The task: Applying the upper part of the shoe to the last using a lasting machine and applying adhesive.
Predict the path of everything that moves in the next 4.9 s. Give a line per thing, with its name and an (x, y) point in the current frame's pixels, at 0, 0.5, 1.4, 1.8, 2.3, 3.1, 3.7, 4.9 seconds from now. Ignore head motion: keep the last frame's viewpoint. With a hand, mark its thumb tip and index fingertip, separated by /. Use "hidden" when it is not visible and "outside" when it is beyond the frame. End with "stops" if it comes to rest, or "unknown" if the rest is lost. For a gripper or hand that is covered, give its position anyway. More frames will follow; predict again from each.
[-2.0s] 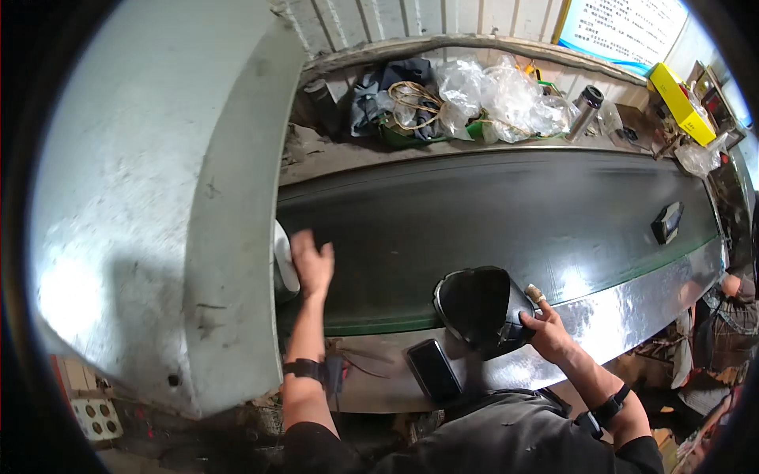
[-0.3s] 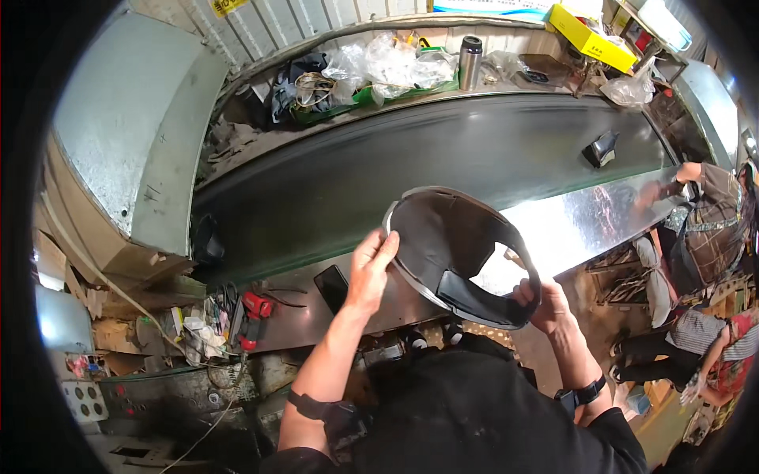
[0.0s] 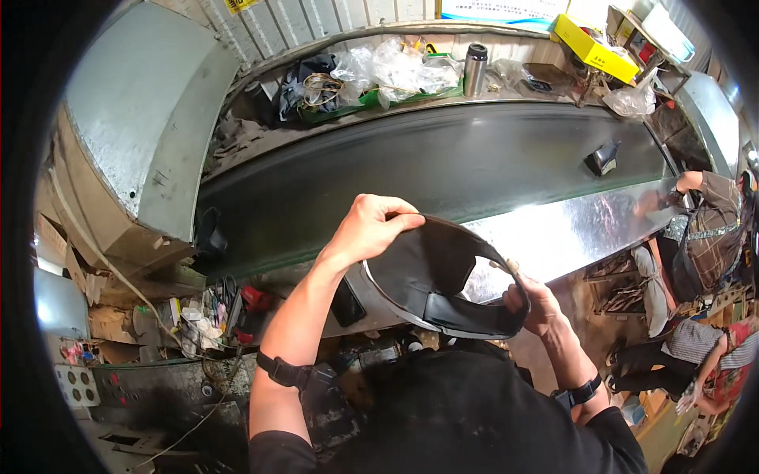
black leather shoe upper: (441, 276) (431, 274) (439, 290) (430, 294) (395, 334) outside outside outside
green shoe last with white insole: (225, 218) (225, 218) (458, 323) (450, 336) (443, 361) outside outside outside
left hand: (417, 225)/(416, 214) (396, 227)/(407, 235) (427, 253)/(399, 250) (407, 255)/(395, 263) (352, 296)/(347, 307) outside outside outside
right hand: (521, 275)/(512, 274) (480, 325)/(477, 317) (467, 339)/(472, 302) (469, 349)/(471, 302) (419, 321)/(416, 313) outside outside outside

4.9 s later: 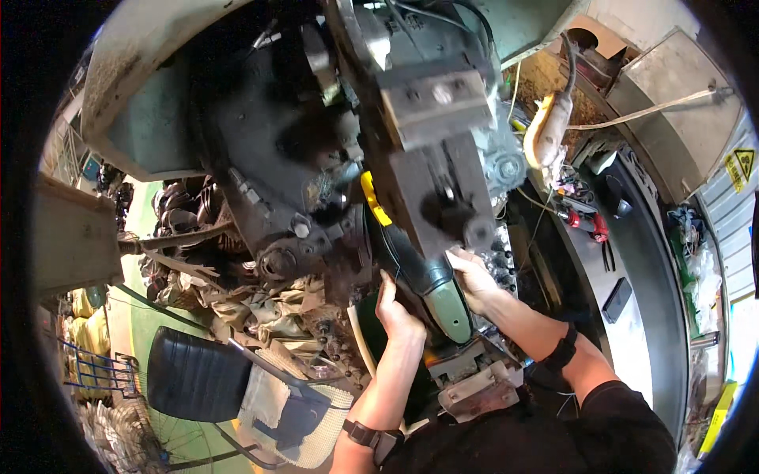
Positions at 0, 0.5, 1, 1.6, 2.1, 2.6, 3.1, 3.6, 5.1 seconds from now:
black leather shoe upper: (415, 267) (414, 249) (414, 243) (409, 246) (407, 248) (412, 249) (411, 245) (413, 254) (413, 254)
left hand: (384, 273)/(396, 260) (380, 274)/(397, 267) (380, 271)/(397, 265) (379, 268)/(389, 263) (377, 269)/(388, 266) (378, 268)/(389, 263) (370, 297)/(375, 293) (362, 325)/(365, 320) (572, 320)/(572, 295)
right hand: (446, 251)/(435, 248) (443, 251)/(444, 244) (443, 248)/(444, 242) (440, 249)/(445, 236) (441, 248)/(447, 235) (442, 246)/(448, 236) (458, 254)/(454, 251) (560, 302)/(556, 291) (603, 397)/(620, 379)

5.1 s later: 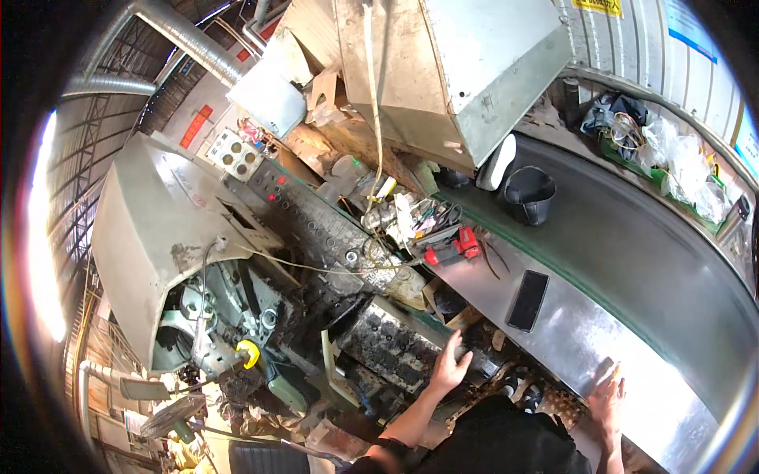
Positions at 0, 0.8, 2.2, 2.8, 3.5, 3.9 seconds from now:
black leather shoe upper: (270, 370) (270, 370) hidden (478, 343) (528, 352) (538, 354)
green shoe last with white insole: (286, 393) (286, 393) hidden (478, 349) (523, 366) (532, 364)
left hand: (471, 353)/(457, 330) (467, 341)/(457, 319) (299, 374)/(293, 375) (420, 363)/(443, 358) (461, 348)/(492, 353) (493, 344)/(517, 356)
right hand: (594, 400)/(609, 370) (616, 382)/(615, 375) (525, 348)/(532, 326) (559, 313)/(551, 290) (604, 333)/(597, 312) (605, 343)/(617, 313)

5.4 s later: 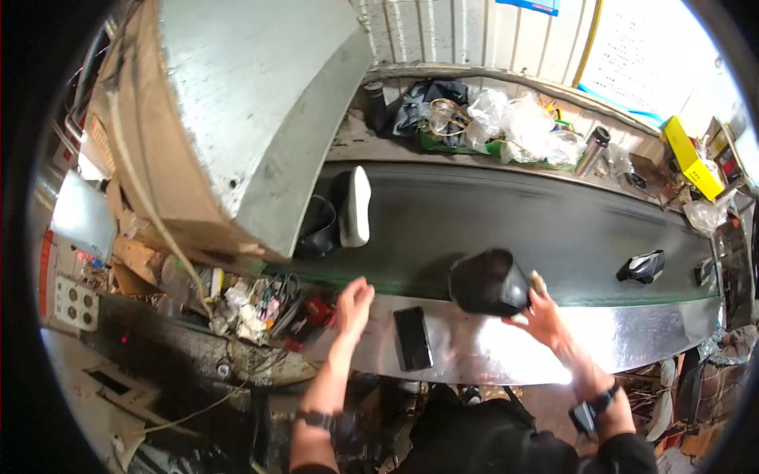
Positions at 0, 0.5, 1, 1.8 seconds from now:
black leather shoe upper: (489, 283) (576, 325) (591, 338) (502, 340)
green shoe last with white insole: (356, 207) (392, 208) (544, 349) (535, 377)
left hand: (377, 287)/(369, 278) (375, 241)/(362, 213) (501, 378)/(522, 370) (481, 293)/(475, 291)
right hand: (542, 288)/(535, 277) (600, 371)/(599, 354) (620, 375)/(624, 347) (515, 404)/(520, 392)

